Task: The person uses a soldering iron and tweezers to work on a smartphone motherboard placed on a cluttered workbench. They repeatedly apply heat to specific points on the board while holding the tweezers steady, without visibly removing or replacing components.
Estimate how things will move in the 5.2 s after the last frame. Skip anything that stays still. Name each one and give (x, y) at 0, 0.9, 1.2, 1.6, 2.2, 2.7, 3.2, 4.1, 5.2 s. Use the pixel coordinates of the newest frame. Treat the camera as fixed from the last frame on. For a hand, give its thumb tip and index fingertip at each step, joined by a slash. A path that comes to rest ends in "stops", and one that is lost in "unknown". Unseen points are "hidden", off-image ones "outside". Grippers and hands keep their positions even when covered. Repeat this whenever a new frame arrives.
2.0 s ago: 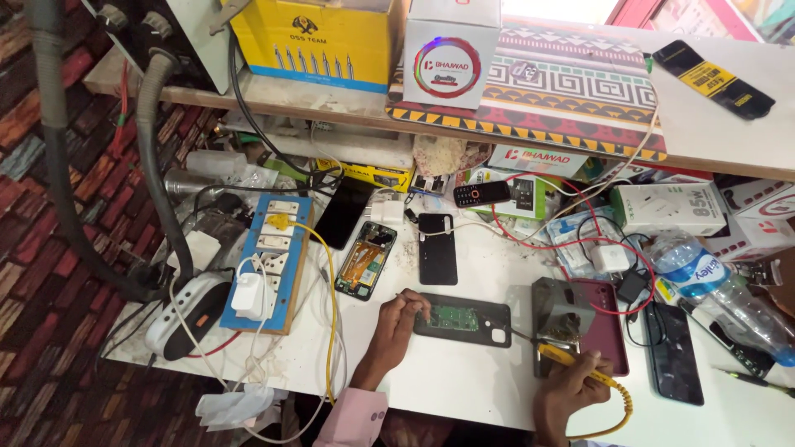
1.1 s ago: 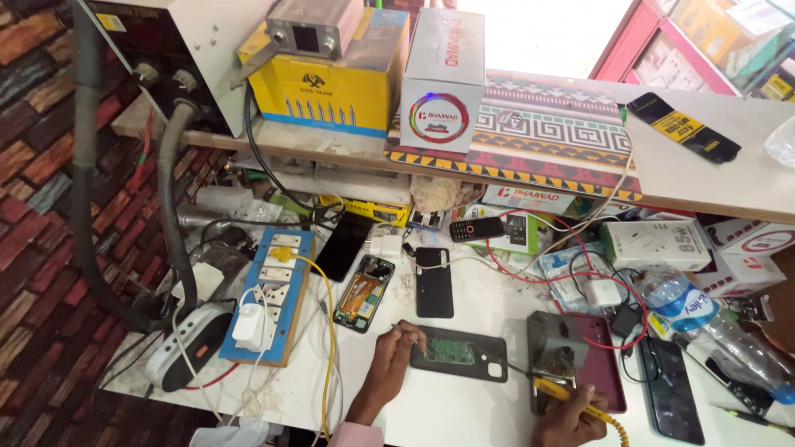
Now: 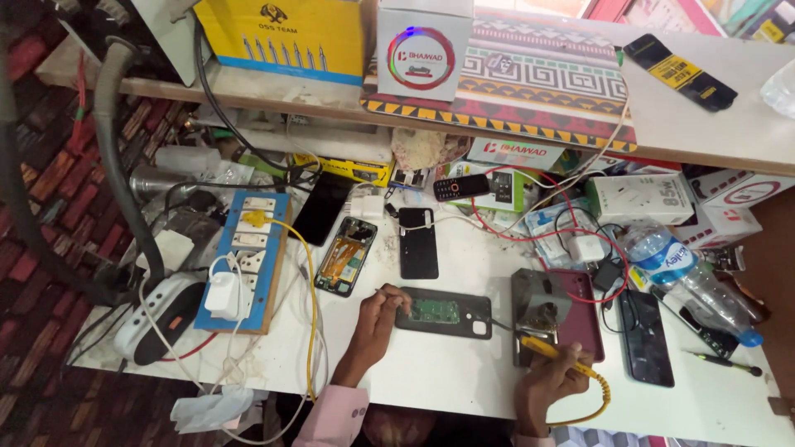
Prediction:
right hand: (579, 345)/(556, 355) (580, 348)/(563, 362) (574, 347)/(559, 358) (563, 344)/(550, 354) (570, 342)/(556, 350) (569, 340)/(554, 352) (573, 343)/(556, 354) stops

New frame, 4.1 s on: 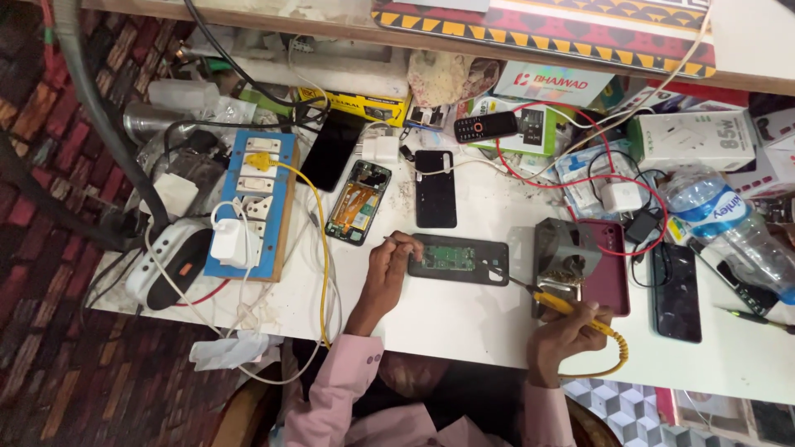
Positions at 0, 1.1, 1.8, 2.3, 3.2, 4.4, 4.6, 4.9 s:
right hand: (593, 302)/(561, 309) (592, 302)/(575, 310) (596, 297)/(577, 305) (596, 301)/(575, 304) (597, 294)/(575, 302) (581, 294)/(571, 313) stops

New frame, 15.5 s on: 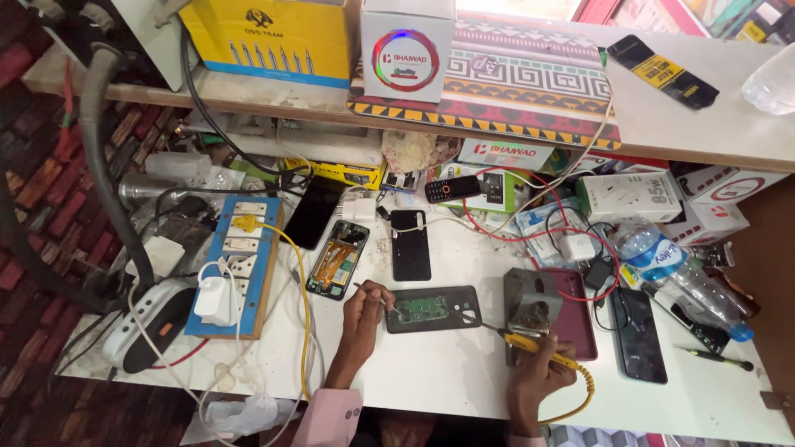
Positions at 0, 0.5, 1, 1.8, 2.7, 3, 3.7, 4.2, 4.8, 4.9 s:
left hand: (378, 289)/(388, 300) (378, 290)/(389, 302) (376, 283)/(386, 297) (366, 270)/(382, 285) (371, 284)/(386, 292) (377, 288)/(392, 296) stops

